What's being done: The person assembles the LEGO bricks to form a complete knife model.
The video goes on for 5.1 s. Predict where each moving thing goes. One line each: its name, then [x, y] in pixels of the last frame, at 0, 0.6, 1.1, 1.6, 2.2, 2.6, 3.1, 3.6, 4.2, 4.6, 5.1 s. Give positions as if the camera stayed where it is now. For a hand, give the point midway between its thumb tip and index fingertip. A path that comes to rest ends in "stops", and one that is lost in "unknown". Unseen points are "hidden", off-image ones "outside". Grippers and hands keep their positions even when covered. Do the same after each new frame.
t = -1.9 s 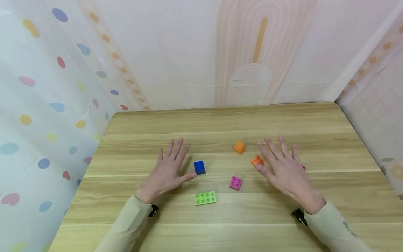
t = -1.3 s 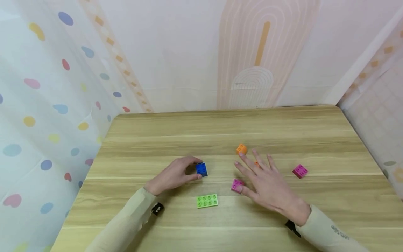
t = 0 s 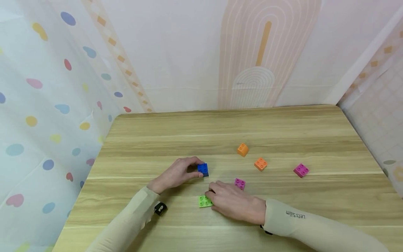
blue square brick: [203, 170] [204, 172] [211, 178] [213, 180] [212, 184] stops
lime green long plate brick: [208, 201] [222, 188] [231, 174] [223, 174] [213, 177] stops
left hand: [195, 169] [196, 172] [203, 179] [203, 180] stops
right hand: [199, 200] [216, 187] [223, 175] [215, 174] [205, 177] [204, 178] [204, 179] [206, 180] [206, 176] [223, 173] [227, 185]

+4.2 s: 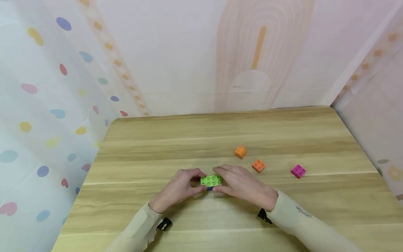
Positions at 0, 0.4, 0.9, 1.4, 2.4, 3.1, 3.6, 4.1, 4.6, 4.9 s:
blue square brick: [210, 188] [212, 187] [212, 187] [216, 188] [219, 189] stops
magenta square brick: [238, 185] [238, 185] [237, 187] [242, 179] [230, 179] [223, 181] [221, 182] stops
left hand: [198, 183] [198, 182] [198, 182] [202, 183] [204, 184] stops
right hand: [205, 179] [222, 175] [226, 188] [230, 177] [217, 178] [211, 181] stops

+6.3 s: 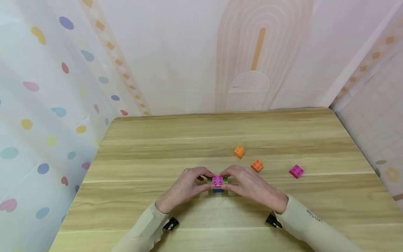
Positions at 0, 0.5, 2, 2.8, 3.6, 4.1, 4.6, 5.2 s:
orange square brick: [257, 166] [257, 166] [256, 166] [255, 163] [235, 169] [223, 177] [218, 180] [220, 180]
right hand: [212, 181] [226, 171] [246, 164] [245, 161] [227, 167] [214, 175] [210, 178] [211, 179]

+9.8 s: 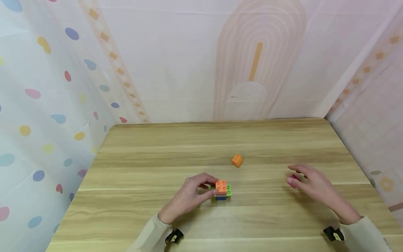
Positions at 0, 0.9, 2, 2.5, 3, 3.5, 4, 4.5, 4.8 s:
magenta square brick: [294, 181] [294, 175] [281, 166] [270, 167] [257, 169] [247, 172] [238, 175] [230, 179] [226, 182]
right hand: [276, 172] [280, 172] [270, 165] [259, 164] [247, 167] [236, 170] [228, 174] [219, 179] [214, 183]

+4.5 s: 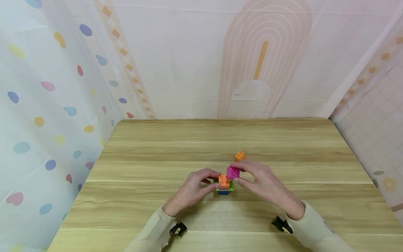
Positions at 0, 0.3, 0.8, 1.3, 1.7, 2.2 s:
magenta square brick: [233, 173] [229, 176] [226, 178] stops
right hand: [222, 173] [218, 177] [214, 178] stops

